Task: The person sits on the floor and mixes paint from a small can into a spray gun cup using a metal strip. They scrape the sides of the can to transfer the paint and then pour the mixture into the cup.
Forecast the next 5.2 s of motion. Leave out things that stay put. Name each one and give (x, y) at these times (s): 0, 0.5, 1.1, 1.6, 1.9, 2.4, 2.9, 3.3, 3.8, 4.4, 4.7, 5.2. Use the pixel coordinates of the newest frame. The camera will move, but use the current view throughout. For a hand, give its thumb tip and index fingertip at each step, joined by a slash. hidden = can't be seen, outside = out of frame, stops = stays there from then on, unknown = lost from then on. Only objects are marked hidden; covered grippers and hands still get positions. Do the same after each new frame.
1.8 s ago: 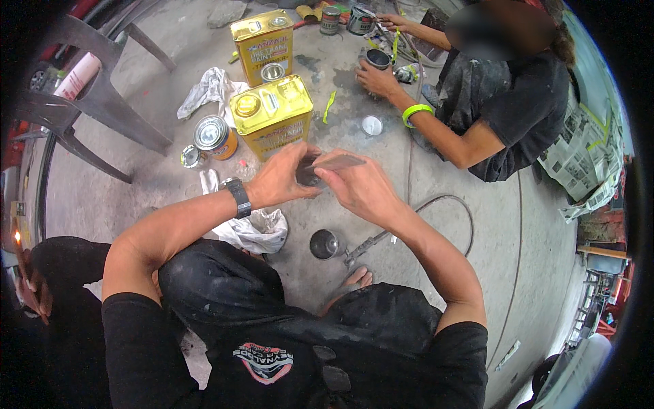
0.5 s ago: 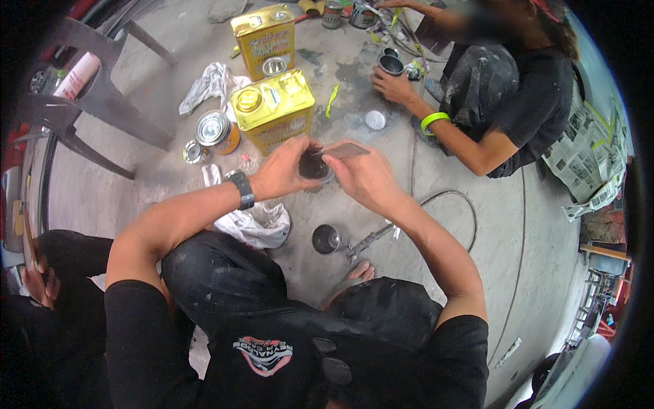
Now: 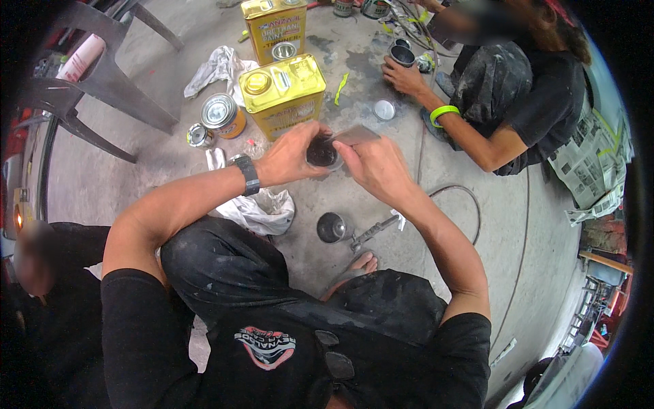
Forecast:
flat metal stirring strip: (350, 137) (349, 137) (348, 143) (350, 145) (353, 144) (345, 150) (349, 148) (356, 143) (350, 144) (337, 148) (330, 144) (317, 138)
right hand: (336, 151)/(342, 152) (336, 156)/(343, 154) (334, 156)/(344, 160) (336, 155)/(340, 156) (337, 155)/(342, 157) (334, 160)/(334, 153) (335, 160)/(340, 159) (342, 158)/(343, 152) (338, 163)/(337, 156) (329, 162)/(327, 153) (323, 163)/(325, 161) (318, 155)/(324, 153)

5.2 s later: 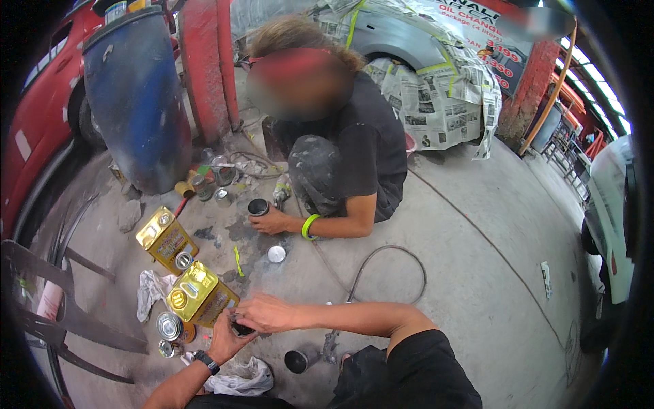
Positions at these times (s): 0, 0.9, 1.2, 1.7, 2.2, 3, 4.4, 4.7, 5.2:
flat metal stirring strip: (235, 314) (231, 314) (232, 313) (233, 309) (237, 311) (237, 315) (237, 312) (238, 312) (251, 308)

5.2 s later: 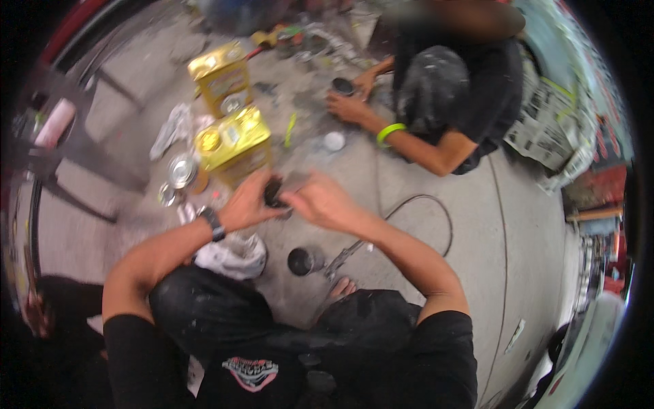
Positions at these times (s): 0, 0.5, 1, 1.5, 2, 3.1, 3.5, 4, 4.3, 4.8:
flat metal stirring strip: (293, 184) (295, 179) (275, 182) (270, 182) (270, 182) (294, 182) (285, 186) (277, 184) (296, 180) (298, 177)
right hand: (289, 200)/(292, 198) (288, 196)/(295, 194) (276, 198)/(280, 193) (275, 198)/(279, 192) (277, 197)/(280, 192) (289, 200)/(292, 199) (282, 200)/(287, 198) (281, 200)/(284, 200) (289, 198)/(292, 197) (290, 195)/(296, 195)

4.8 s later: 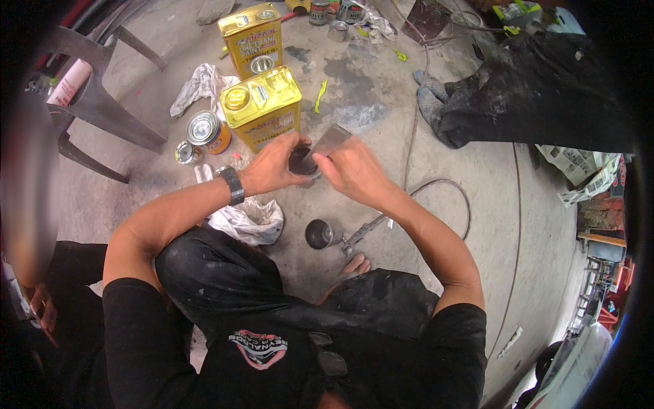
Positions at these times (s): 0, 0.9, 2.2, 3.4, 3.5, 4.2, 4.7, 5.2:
clear plastic cup of dark paint: (304, 162) (310, 158) (300, 160) (300, 157) (299, 159) (293, 143) (298, 153) (298, 159)
flat metal stirring strip: (328, 143) (341, 147) (321, 152) (338, 150) (338, 145) (405, 119) (354, 131) (327, 155)
left hand: (308, 180)/(306, 142) (311, 176)/(310, 140) (305, 180)/(301, 143) (302, 176)/(300, 137) (302, 175)/(299, 136) (302, 161)/(288, 125) (303, 169)/(297, 133) (304, 176)/(300, 138)
right hand: (318, 162)/(324, 162) (327, 158)/(323, 156) (314, 168)/(313, 162) (324, 160)/(323, 158) (324, 159)/(324, 160) (409, 124)/(393, 117) (339, 141)/(336, 141) (314, 165)/(312, 161)

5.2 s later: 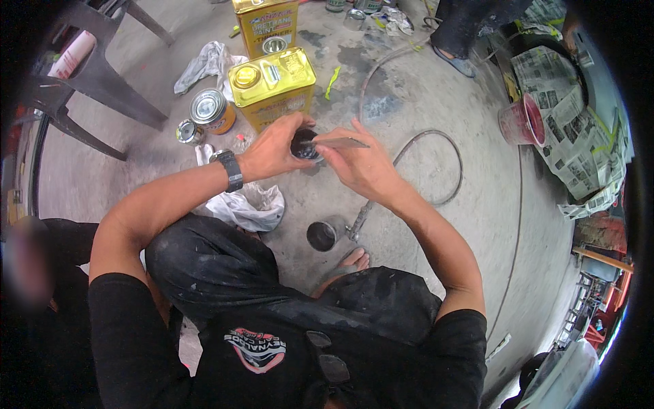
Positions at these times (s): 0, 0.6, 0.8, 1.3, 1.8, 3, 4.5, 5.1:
clear plastic cup of dark paint: (307, 145) (307, 145) (308, 146) (310, 146) (304, 122) (308, 130) (293, 154) (294, 155)
flat metal stirring strip: (339, 143) (341, 141) (343, 138) (350, 137) (418, 119) (366, 130) (322, 157) (324, 153)
left hand: (311, 163)/(311, 123) (312, 163)/(311, 124) (311, 163)/(311, 124) (311, 162)/(311, 123) (313, 141)/(302, 102) (312, 149)/(308, 109) (269, 113)/(239, 64) (268, 112)/(243, 69)
right hand: (325, 152)/(323, 148) (324, 151)/(328, 150) (325, 150)/(330, 148) (330, 150)/(331, 148) (402, 122)/(389, 122) (346, 140)/(344, 133) (308, 160)/(309, 157) (307, 155)/(307, 157)

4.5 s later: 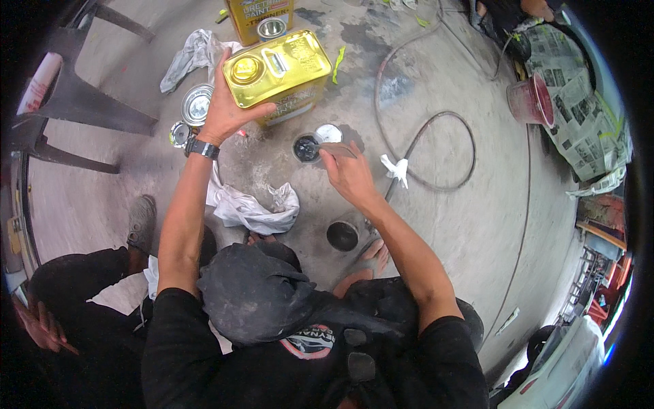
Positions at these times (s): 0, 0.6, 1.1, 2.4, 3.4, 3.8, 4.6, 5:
clear plastic cup of dark paint: (306, 149) (305, 148) (338, 118) (356, 74) (293, 147) stops
flat metal stirring strip: (338, 150) (337, 144) (369, 119) (377, 71) (323, 149) (326, 149) (315, 150) (316, 149)
gold rectangular thinner can: (279, 79) (278, 77) (275, 84) (282, 104) (271, 68) stops
left hand: (276, 107)/(233, 53) (274, 106)/(239, 58) (268, 116)/(233, 68) (266, 131)/(245, 68) (258, 125)/(218, 103) (282, 156)/(279, 153) stops
right hand: (323, 155)/(323, 151) (319, 148)/(319, 149) (346, 122)/(347, 128) (353, 80)/(356, 87) (306, 152)/(305, 150) (313, 154)/(312, 152) (305, 154)/(306, 152) (305, 155)/(306, 151)

